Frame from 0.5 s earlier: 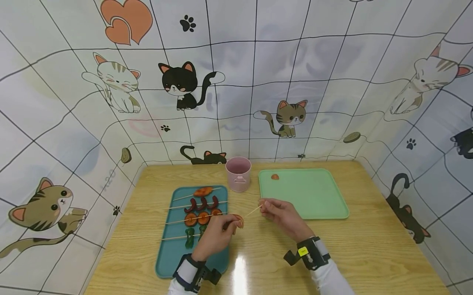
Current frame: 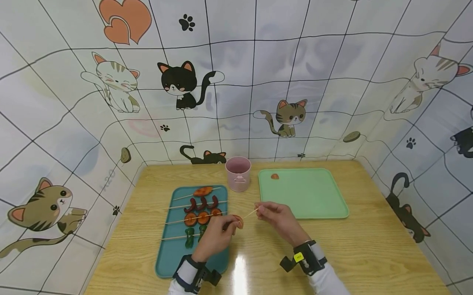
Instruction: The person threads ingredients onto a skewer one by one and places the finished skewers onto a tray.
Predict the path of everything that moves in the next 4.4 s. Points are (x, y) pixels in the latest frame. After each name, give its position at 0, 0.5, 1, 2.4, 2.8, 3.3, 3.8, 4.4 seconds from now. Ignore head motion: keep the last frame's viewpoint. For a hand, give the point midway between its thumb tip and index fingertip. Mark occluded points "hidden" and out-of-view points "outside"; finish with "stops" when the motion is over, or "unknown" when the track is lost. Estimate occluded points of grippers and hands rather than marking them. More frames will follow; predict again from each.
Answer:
wooden skewer with red slice: (244, 217) (244, 219) (245, 220) (236, 215) stops
small orange-pink food slice: (258, 211) (257, 215) (251, 218) (242, 209) stops
left hand: (244, 224) (243, 227) (245, 227) (236, 222) (232, 223) stops
right hand: (260, 208) (259, 213) (253, 217) (265, 187) (277, 174) (276, 174) (276, 180) (279, 181)

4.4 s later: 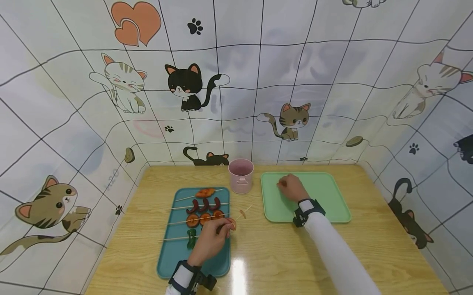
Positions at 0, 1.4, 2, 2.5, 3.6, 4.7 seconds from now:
wooden skewer with red slice: (236, 219) (246, 218) (246, 220) (246, 221) (229, 222) hidden
small orange-pink food slice: (242, 213) (252, 213) (254, 215) (254, 217) (235, 220) hidden
small orange-pink food slice: (279, 185) (268, 202) (265, 208) (261, 213) (243, 218) hidden
left hand: (235, 227) (245, 226) (246, 228) (246, 228) (223, 228) unknown
right hand: (281, 184) (271, 201) (268, 207) (264, 210) (253, 213) unknown

